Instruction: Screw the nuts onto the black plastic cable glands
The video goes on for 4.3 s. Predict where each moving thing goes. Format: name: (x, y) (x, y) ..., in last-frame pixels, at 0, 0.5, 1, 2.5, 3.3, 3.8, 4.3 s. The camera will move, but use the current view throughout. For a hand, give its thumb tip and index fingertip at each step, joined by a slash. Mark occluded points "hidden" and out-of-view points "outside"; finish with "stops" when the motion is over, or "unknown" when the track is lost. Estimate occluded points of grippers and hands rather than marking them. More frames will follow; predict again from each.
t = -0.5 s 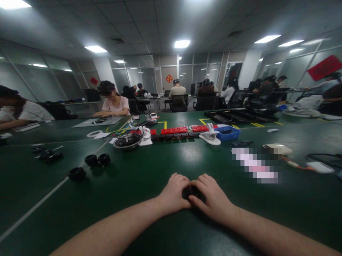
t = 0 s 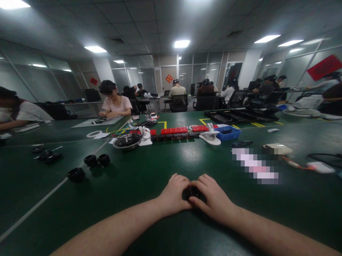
black plastic cable gland with nut: (191, 193) (191, 193) (191, 193) (188, 187) (188, 186) (190, 189) (191, 193)
left hand: (195, 206)/(192, 191) (197, 207)/(193, 191) (196, 206)/(193, 191) (190, 198)/(188, 187) (195, 197)/(188, 185) (195, 201)/(189, 188) (195, 205)/(190, 192)
right hand: (193, 198)/(190, 189) (192, 198)/(190, 188) (193, 197)/(189, 188) (194, 200)/(189, 198) (197, 190)/(196, 191) (191, 197)/(195, 187) (190, 196)/(196, 190)

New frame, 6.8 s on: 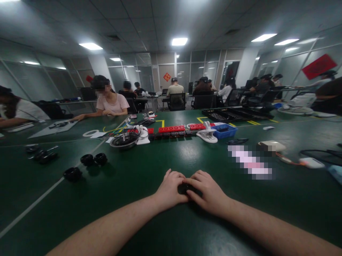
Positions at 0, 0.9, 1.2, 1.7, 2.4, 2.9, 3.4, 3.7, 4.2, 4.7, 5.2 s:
right hand: (190, 191)/(183, 182) (190, 192)/(183, 183) (189, 195)/(182, 186) (191, 194)/(185, 192) (193, 184)/(193, 184) (190, 186)/(192, 183) (188, 192)/(189, 186) (188, 193)/(188, 187) (189, 193)/(188, 188) (189, 193)/(187, 188) (189, 193)/(186, 185)

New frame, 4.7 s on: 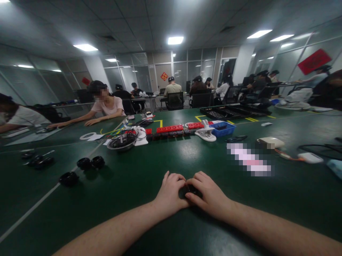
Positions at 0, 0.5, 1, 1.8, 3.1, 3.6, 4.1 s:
left hand: (191, 202)/(189, 190) (191, 202)/(190, 188) (190, 201)/(187, 192) (189, 198)/(188, 188) (185, 193)/(189, 184) (182, 193)/(187, 183) (185, 193)/(186, 184)
right hand: (188, 195)/(186, 189) (189, 195)/(185, 186) (189, 195)/(188, 187) (190, 193)/(186, 185) (191, 195)/(186, 183) (190, 197)/(184, 186) (192, 196)/(194, 194)

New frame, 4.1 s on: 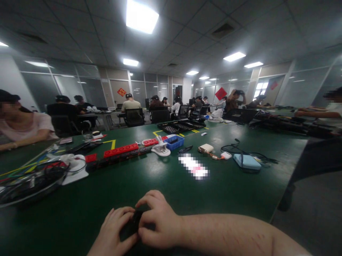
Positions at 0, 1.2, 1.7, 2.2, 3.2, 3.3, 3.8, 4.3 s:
black plastic cable gland with nut: (134, 222) (136, 221) (135, 221) (134, 225) (135, 223) (134, 223) (131, 228) (131, 229)
right hand: (138, 234)/(141, 230) (133, 234)/(137, 212) (136, 230)/(134, 217) (140, 229)/(129, 222) (134, 239)/(132, 215) (133, 239)/(132, 216) (133, 240)/(128, 225) (133, 243)/(130, 229)

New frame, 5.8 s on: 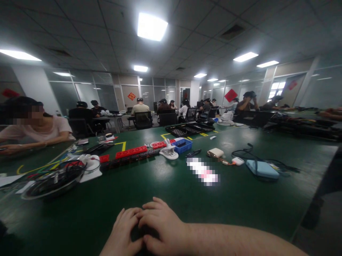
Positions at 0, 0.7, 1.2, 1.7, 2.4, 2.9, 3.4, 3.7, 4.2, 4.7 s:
black plastic cable gland with nut: (140, 231) (140, 226) (141, 224) (144, 225) (144, 228) (142, 231) (139, 231) (141, 225) (142, 224) (144, 223)
left hand: (140, 236)/(147, 221) (143, 233)/(146, 219) (146, 232)/(145, 221) (146, 236)/(147, 224) (142, 237)/(147, 224) (144, 238)/(147, 226) (146, 238)/(147, 224) (145, 236)/(144, 224) (147, 234)/(143, 224) (142, 234)/(145, 225)
right hand: (147, 242)/(139, 232) (148, 240)/(147, 235) (148, 226)/(154, 221) (142, 236)/(148, 218) (144, 237)/(142, 221) (144, 244)/(136, 225) (146, 235)/(140, 232) (147, 238)/(144, 236) (144, 229)/(147, 209) (143, 232)/(145, 218)

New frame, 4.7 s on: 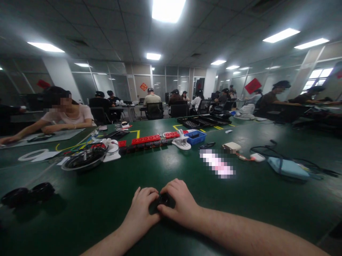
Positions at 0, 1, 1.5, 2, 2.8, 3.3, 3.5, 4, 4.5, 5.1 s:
left hand: (159, 211)/(161, 204) (165, 212)/(161, 202) (164, 212)/(161, 201) (165, 213)/(161, 202) (164, 213)/(160, 203) (165, 213)/(163, 199) (164, 213)/(162, 200) (164, 213)/(163, 197) (163, 214)/(159, 204) (164, 211)/(158, 201)
right hand: (161, 209)/(162, 198) (194, 167)/(172, 167) unknown

